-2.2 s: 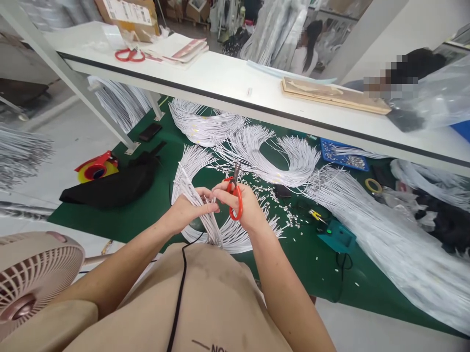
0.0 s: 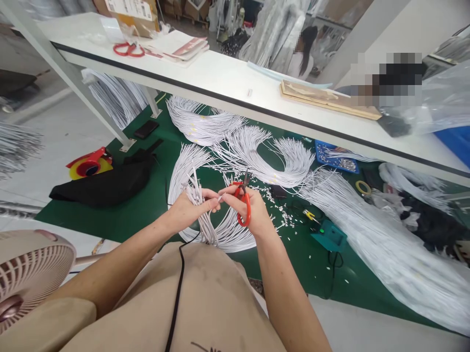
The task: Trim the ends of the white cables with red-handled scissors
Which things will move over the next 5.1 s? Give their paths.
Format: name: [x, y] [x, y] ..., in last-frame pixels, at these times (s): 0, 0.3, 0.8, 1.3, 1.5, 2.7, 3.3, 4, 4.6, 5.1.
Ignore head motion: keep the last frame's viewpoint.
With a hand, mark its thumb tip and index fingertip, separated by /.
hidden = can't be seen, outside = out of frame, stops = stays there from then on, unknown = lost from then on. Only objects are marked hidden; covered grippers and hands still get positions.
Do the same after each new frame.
red-handled scissors: [243, 198] [237, 200] [238, 199] [212, 198] [228, 198] [224, 207] [225, 207] [240, 198] [245, 196] [231, 199]
left hand: [221, 200]/[222, 203] [220, 199]/[218, 197] [218, 199]/[211, 198] [218, 202]/[220, 192] [214, 196]/[214, 187] [218, 195]/[216, 193] [218, 196]/[218, 196] [221, 201]/[219, 209] [219, 199]/[210, 190] [212, 198]/[210, 184]
right hand: [225, 194]/[221, 193] [225, 195]/[223, 199] [228, 190]/[225, 190] [208, 195]/[207, 197] [219, 187]/[216, 192] [220, 202]/[225, 206] [226, 204]/[229, 209] [223, 196]/[217, 195] [232, 187]/[227, 191] [228, 191]/[223, 190]

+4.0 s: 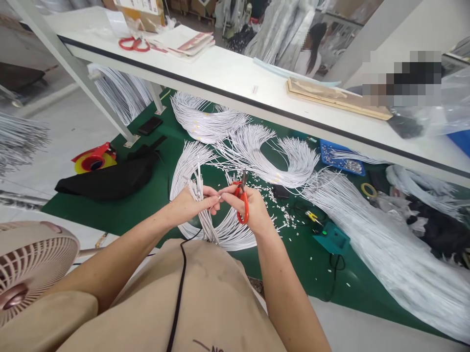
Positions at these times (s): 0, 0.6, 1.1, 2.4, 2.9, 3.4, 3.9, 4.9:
red-handled scissors: [242, 197] [247, 195] [233, 197] [234, 205] [240, 194] [231, 207] [231, 208] [243, 202]
bunch of white cables: [201, 206] [201, 204] [198, 200] [213, 197] [215, 199] [210, 201] stops
left hand: [223, 199]/[220, 208] [221, 197]/[212, 188] [213, 195]/[212, 182] [227, 191]/[217, 190] [229, 195]/[227, 185] [228, 197]/[225, 196] [228, 199]/[225, 201] [229, 201]/[222, 197]
right hand: [225, 194]/[219, 193] [234, 185]/[229, 189] [230, 190]/[225, 188] [229, 198]/[226, 201] [231, 185]/[226, 189] [227, 202]/[231, 209] [230, 204]/[234, 210] [234, 197]/[231, 197]

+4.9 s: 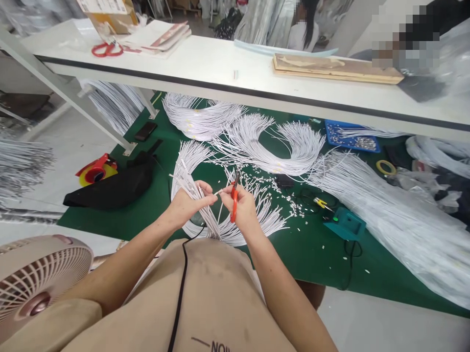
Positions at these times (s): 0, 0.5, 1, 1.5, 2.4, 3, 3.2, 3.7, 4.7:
red-handled scissors: [234, 198] [229, 195] [227, 195] [231, 194] [227, 205] [239, 193] [239, 194] [238, 204] [242, 217]
bunch of white cables: [201, 202] [200, 200] [199, 200] [200, 200] [200, 202] [201, 203] [201, 204] [206, 207] [219, 221]
left hand: [217, 198]/[212, 194] [217, 196]/[209, 192] [216, 197]/[211, 180] [218, 199]/[214, 183] [218, 196]/[211, 184] [220, 199]/[214, 188] [219, 199]/[214, 188] [226, 200]/[215, 192] [238, 212]/[226, 200]
right hand: [223, 193]/[221, 194] [219, 188]/[217, 191] [214, 189]/[212, 192] [214, 191]/[214, 193] [222, 201]/[230, 208] [224, 193]/[218, 191] [223, 193]/[222, 194] [228, 198]/[228, 202] [239, 216]/[245, 220]

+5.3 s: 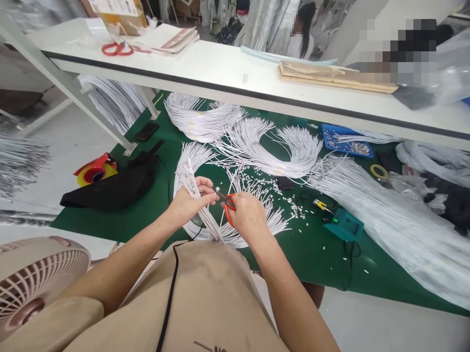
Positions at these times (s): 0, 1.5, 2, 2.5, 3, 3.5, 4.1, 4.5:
red-handled scissors: [228, 204] [227, 185] [220, 185] [231, 182] [223, 194] [223, 195] [234, 185] [225, 191]
bunch of white cables: [199, 204] [197, 193] stops
left hand: [218, 195]/[213, 186] [213, 188]/[204, 179] [215, 189]/[212, 174] [214, 185]/[210, 176] [214, 186]/[212, 183] [213, 187]/[212, 185] [214, 186]/[215, 191] [214, 187]/[208, 181]
right hand: [225, 203]/[232, 208] [215, 178]/[212, 182] [212, 178]/[209, 180] [213, 180]/[211, 180] [222, 191]/[227, 198] [223, 193]/[228, 200] [219, 182]/[215, 182] [215, 185]/[216, 187]

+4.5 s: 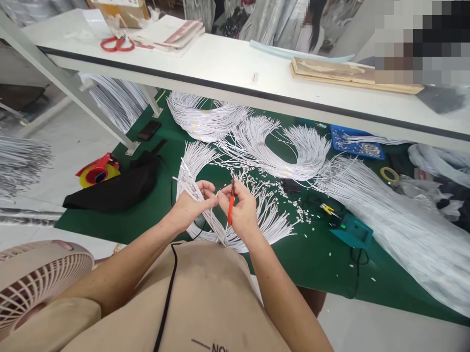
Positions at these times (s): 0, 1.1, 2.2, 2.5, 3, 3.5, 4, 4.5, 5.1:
red-handled scissors: [231, 202] [231, 192] [233, 188] [233, 190] [232, 197] [223, 201] [227, 203] [231, 203] [237, 194]
left hand: [220, 198]/[213, 191] [212, 190]/[215, 187] [213, 193]/[212, 202] [216, 198]/[216, 194] [213, 194]/[213, 190] [217, 192]/[211, 190] [213, 192]/[215, 196] [214, 191]/[215, 198] [216, 196]/[216, 197]
right hand: [221, 196]/[222, 198] [221, 184]/[219, 184] [215, 183]/[213, 186] [217, 181]/[219, 188] [220, 190]/[222, 193] [221, 199]/[226, 205] [224, 200]/[232, 207] [225, 199]/[229, 205] [221, 190]/[221, 193]

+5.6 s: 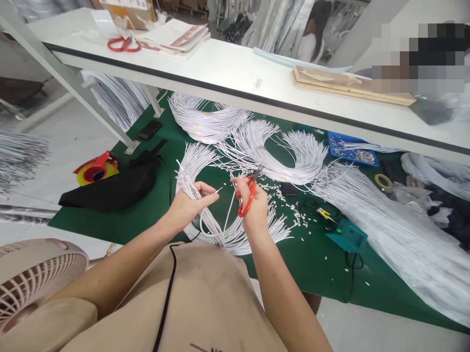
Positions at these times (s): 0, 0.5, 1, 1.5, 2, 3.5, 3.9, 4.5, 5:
red-handled scissors: [249, 193] [302, 193] [229, 194] [248, 197] [242, 198] [263, 207] [263, 211] [245, 199] [234, 212]
bunch of white cables: [201, 205] [205, 204] [209, 206] [209, 205] [209, 208] [222, 223] [220, 221] [222, 214] [219, 215]
left hand: [220, 194]/[216, 193] [216, 199]/[212, 190] [224, 200]/[222, 183] [221, 185]/[222, 183] [225, 197]/[222, 188] [239, 207]/[238, 212] [238, 206]/[231, 200] [235, 207]/[232, 194] [232, 209]/[231, 192]
right hand: [236, 180]/[230, 185] [296, 182]/[297, 177] [231, 192]/[229, 196] [234, 191]/[230, 192] [229, 191]/[227, 193] [247, 203]/[239, 204] [250, 201]/[246, 208] [249, 196]/[244, 196] [231, 210]/[233, 215]

